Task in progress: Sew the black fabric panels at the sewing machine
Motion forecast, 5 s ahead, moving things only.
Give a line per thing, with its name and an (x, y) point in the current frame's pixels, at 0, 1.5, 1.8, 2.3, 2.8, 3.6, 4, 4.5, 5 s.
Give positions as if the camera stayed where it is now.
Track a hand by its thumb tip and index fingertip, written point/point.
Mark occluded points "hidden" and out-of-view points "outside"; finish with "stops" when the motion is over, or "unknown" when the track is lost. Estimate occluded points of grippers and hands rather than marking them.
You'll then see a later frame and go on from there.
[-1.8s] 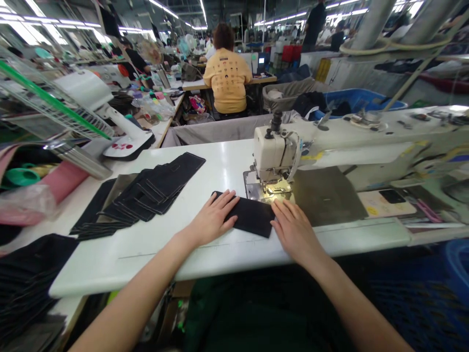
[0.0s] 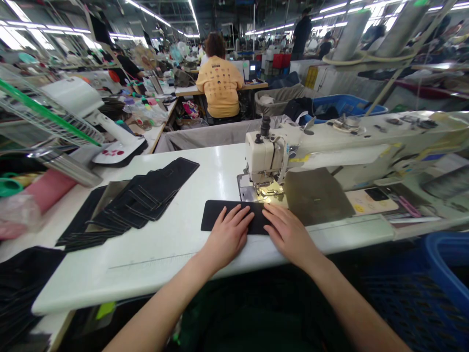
black folded fabric panel: (239, 216) (245, 190) (246, 190) (245, 189) (243, 185) (239, 175) (227, 213) stops
left hand: (244, 230)/(254, 216) (251, 207)/(258, 196) (251, 206)/(258, 195) (250, 208)/(257, 199) (253, 217)/(260, 208) (251, 200)/(255, 190) (250, 208)/(257, 205) (257, 212)/(261, 202) (257, 214)/(261, 204)
right hand: (266, 228)/(258, 216) (262, 218)/(258, 211) (262, 218)/(257, 210) (262, 217)/(258, 210) (263, 214)/(258, 207) (261, 209)/(257, 203) (262, 214)/(258, 208) stops

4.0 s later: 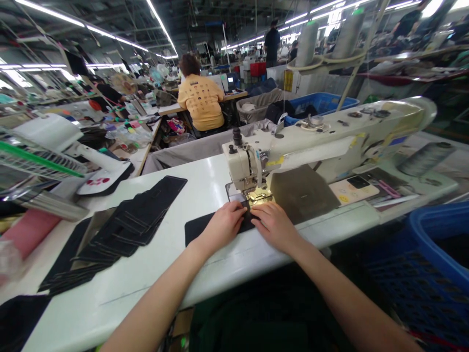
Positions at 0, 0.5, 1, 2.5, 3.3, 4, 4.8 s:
black folded fabric panel: (218, 225) (222, 223) (221, 223) (216, 204) (234, 223) (223, 224) (222, 217)
left hand: (241, 216)/(248, 212) (248, 219)/(251, 208) (249, 221)/(252, 211) (240, 208)/(247, 201) (214, 218)/(208, 219) (245, 223)/(253, 210) (241, 218)/(251, 206)

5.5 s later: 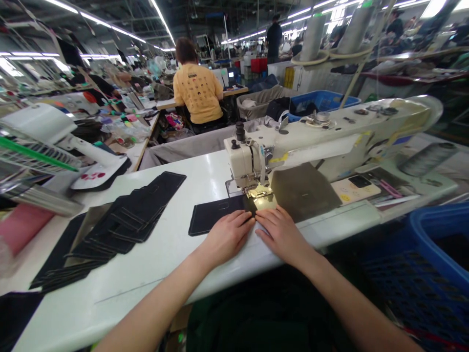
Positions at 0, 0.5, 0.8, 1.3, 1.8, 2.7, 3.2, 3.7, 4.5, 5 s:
black folded fabric panel: (222, 214) (219, 203) (217, 195) (243, 240) (250, 239) (251, 236) (246, 221) (243, 209) (229, 234) (213, 255)
left hand: (247, 230)/(255, 220) (244, 217)/(251, 210) (240, 205)/(247, 199) (241, 213)/(248, 205) (250, 214)/(252, 209) (249, 215)/(251, 205) (246, 204)/(247, 196) (242, 197)/(240, 196) (231, 213)/(234, 198) (212, 234)/(209, 234)
right hand: (256, 229)/(253, 219) (252, 215)/(248, 209) (250, 213)/(247, 207) (251, 218)/(248, 213) (254, 221)/(252, 214) (255, 220)/(251, 213) (252, 210)/(248, 205) (252, 209)/(249, 204) (260, 213)/(254, 209) (260, 217)/(256, 211)

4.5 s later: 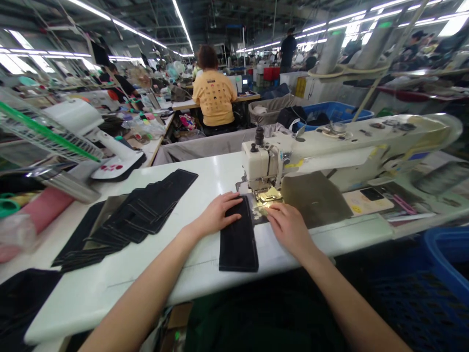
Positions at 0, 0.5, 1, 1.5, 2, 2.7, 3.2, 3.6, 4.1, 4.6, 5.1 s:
black folded fabric panel: (237, 233) (222, 252) (166, 197) (170, 192) stops
black fabric panel with olive reverse side: (316, 199) (316, 199) (316, 199) (317, 196) (292, 228) (249, 223) (247, 222) (248, 221) (246, 224) stops
left hand: (240, 213)/(243, 199) (221, 231)/(218, 232) (181, 177)/(177, 165) (256, 229)/(259, 231) (274, 248)/(284, 246) (224, 224)/(221, 228) (222, 225)/(219, 228) (223, 225)/(220, 229) (219, 221)/(217, 221) (217, 225)/(217, 218) (234, 233)/(236, 219)
right hand: (269, 216)/(263, 211) (269, 219)/(265, 214) (267, 220)/(263, 215) (300, 220)/(302, 224) (292, 274)/(288, 233) (278, 221)/(283, 213) (273, 222)/(268, 220) (274, 222)/(268, 219) (274, 222)/(269, 221) (274, 222)/(271, 222) (269, 227)/(262, 217)

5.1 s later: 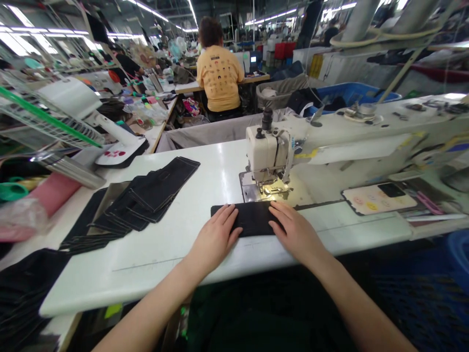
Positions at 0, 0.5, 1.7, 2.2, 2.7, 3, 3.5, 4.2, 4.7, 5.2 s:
black fabric panel with olive reverse side: (248, 218) (245, 198) (247, 188) (245, 184) (242, 171) (236, 173) (230, 211) (232, 209) (232, 212) (231, 199)
left hand: (236, 225)/(238, 211) (254, 216)/(259, 205) (245, 207)/(258, 198) (249, 214)/(262, 206) (247, 197)/(259, 191) (244, 195)/(254, 189) (260, 212)/(265, 203) (259, 209)/(264, 201) (263, 227)/(269, 219) (259, 213)/(265, 204)
right hand: (272, 221)/(266, 210) (263, 225)/(261, 214) (264, 214)/(260, 206) (265, 214)/(261, 206) (264, 211)/(260, 202) (265, 209)/(262, 202) (265, 216)/(263, 211) (266, 215)/(263, 207) (270, 221)/(265, 213) (266, 211)/(262, 202)

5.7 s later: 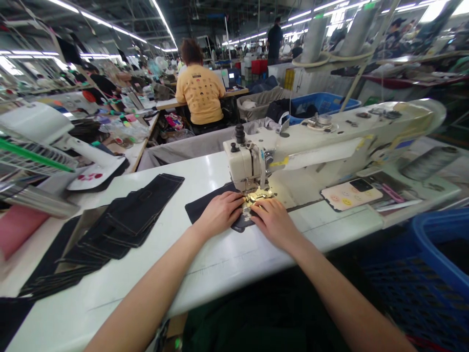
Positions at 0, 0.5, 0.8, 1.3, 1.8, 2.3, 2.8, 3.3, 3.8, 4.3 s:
black fabric panel with olive reverse side: (215, 203) (213, 203) (236, 220) (223, 230) (221, 223) (221, 219) (221, 219) (221, 219) (219, 211) (215, 196)
left hand: (242, 209)/(248, 202) (232, 204)/(241, 197) (215, 215)/(212, 214) (234, 229)/(243, 222) (240, 222)/(250, 207) (240, 219)/(251, 205) (241, 219)/(250, 205) (242, 225)/(250, 213) (243, 226)/(251, 216) (237, 204)/(245, 197)
right hand: (253, 217)/(250, 210) (254, 218)/(251, 210) (263, 223)/(257, 212) (256, 239)/(252, 233) (253, 230)/(250, 222) (252, 229)/(249, 221) (251, 228)/(249, 220) (254, 230)/(250, 220) (253, 225)/(249, 215) (251, 219)/(247, 210)

